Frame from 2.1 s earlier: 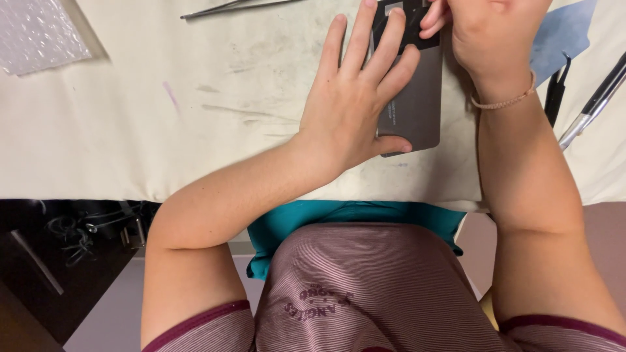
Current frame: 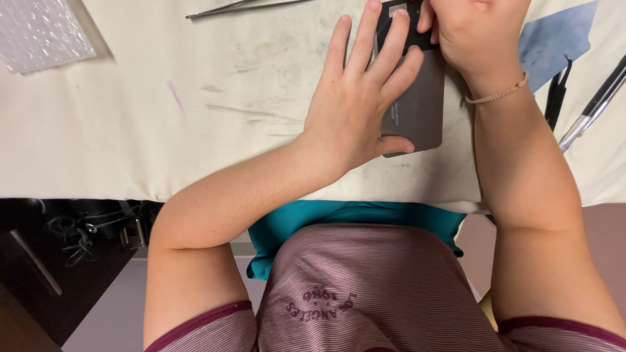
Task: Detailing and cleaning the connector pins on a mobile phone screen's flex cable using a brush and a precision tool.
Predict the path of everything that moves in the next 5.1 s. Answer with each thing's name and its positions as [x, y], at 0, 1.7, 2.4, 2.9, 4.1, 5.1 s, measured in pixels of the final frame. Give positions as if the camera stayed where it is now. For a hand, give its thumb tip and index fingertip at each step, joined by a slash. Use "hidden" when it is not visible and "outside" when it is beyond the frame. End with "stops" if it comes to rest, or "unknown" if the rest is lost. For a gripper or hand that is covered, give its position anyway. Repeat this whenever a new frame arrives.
phone screen with flex cable: [413, 76] [414, 77] [410, 77] [402, 85] [393, 108] [391, 109]
left hand: [412, 149]/[417, 47] [411, 149]/[414, 48] [403, 151]/[427, 37] [386, 159]/[420, 47] [367, 177]/[420, 50] [368, 176]/[420, 50]
right hand: outside/[434, 29] outside/[442, 13] outside/[440, 15] outside/[449, 8] outside outside

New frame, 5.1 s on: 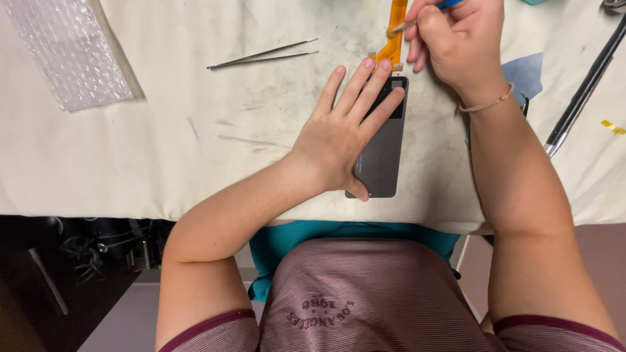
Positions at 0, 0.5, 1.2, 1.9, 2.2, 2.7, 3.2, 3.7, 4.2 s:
blue double-ended brush: [448, 4] [444, 3] [490, 18] [447, 11] [455, 5] [452, 4] [426, 5] [401, 5] [408, 6]
left hand: [361, 198]/[401, 91] [363, 199]/[400, 92] [363, 197]/[400, 91] [362, 199]/[401, 93] [364, 204]/[410, 102] stops
right hand: [428, 9]/[409, 24] [430, 9]/[411, 19] [425, 13]/[414, 21] [426, 25]/[411, 23] [424, 17]/[407, 19] [425, 6]/[408, 9] outside/[406, 10] [423, 3]/[416, 21] outside/[418, 19]

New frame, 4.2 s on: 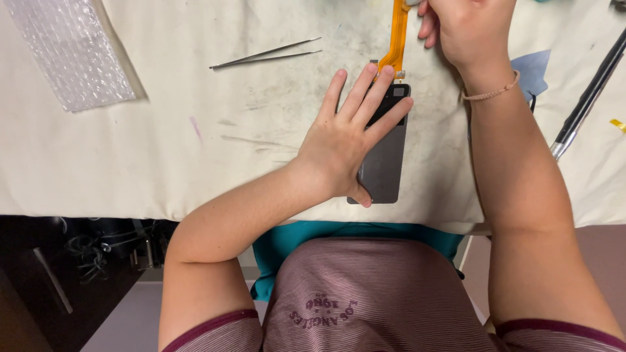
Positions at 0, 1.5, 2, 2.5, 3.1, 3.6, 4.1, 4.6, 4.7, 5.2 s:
phone screen with flex cable: [381, 146] [381, 146] [385, 143] [392, 99] [402, 82] stops
blue double-ended brush: [413, 2] [559, 2] outside [461, 44] [474, 60] [471, 44] [488, 29] [492, 30] [491, 30] [522, 30]
left hand: [365, 205]/[410, 100] [365, 206]/[410, 100] [364, 203]/[411, 99] [380, 158]/[427, 104] [393, 153]/[393, 55] [392, 155]/[402, 47] [392, 157]/[401, 46] [393, 156]/[395, 40] stops
right hand: outside/[423, 15] outside/[425, 27] outside/[415, 7] outside/[433, 3] [444, 40]/[420, 39] [428, 1]/[426, 20] [419, 18]/[418, 39] [427, 21]/[413, 40] [425, 21]/[412, 40] [426, 30]/[413, 35]

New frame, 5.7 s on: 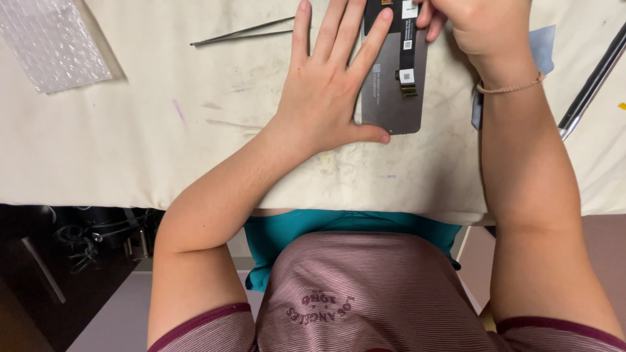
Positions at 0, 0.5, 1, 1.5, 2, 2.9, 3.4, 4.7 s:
blue double-ended brush: [528, 3] [528, 5] [528, 8] [598, 6] [564, 14] [505, 28] [517, 13] [505, 45]
left hand: [388, 140]/[389, 12] [389, 140]/[389, 12] [382, 134]/[391, 7] [382, 135]/[392, 8] [382, 136]/[407, 24] [380, 138]/[417, 29] [381, 134]/[380, 24] [379, 123]/[385, 21]
right hand: outside/[421, 11] outside/[424, 7] outside/[436, 23] outside/[438, 5] outside/[441, 10] [440, 5]/[437, 21] [443, 0]/[449, 12] [438, 27]/[433, 38]

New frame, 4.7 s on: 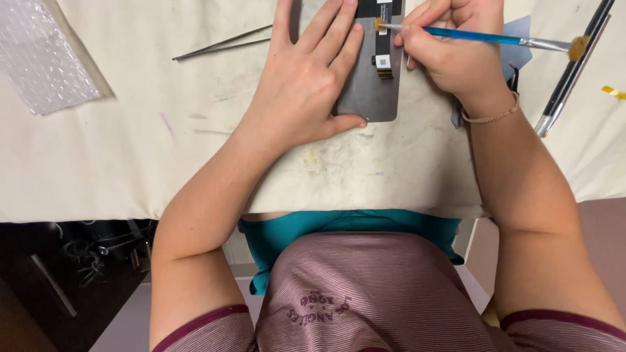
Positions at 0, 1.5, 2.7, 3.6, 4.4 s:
left hand: [361, 122]/[356, 22] [365, 116]/[355, 14] [365, 118]/[354, 16] [367, 113]/[375, 24] [370, 113]/[378, 23]
right hand: [410, 23]/[406, 35] [412, 41]/[416, 53] [413, 52]/[427, 54] [404, 64]/[418, 62] [408, 50]/[421, 45]

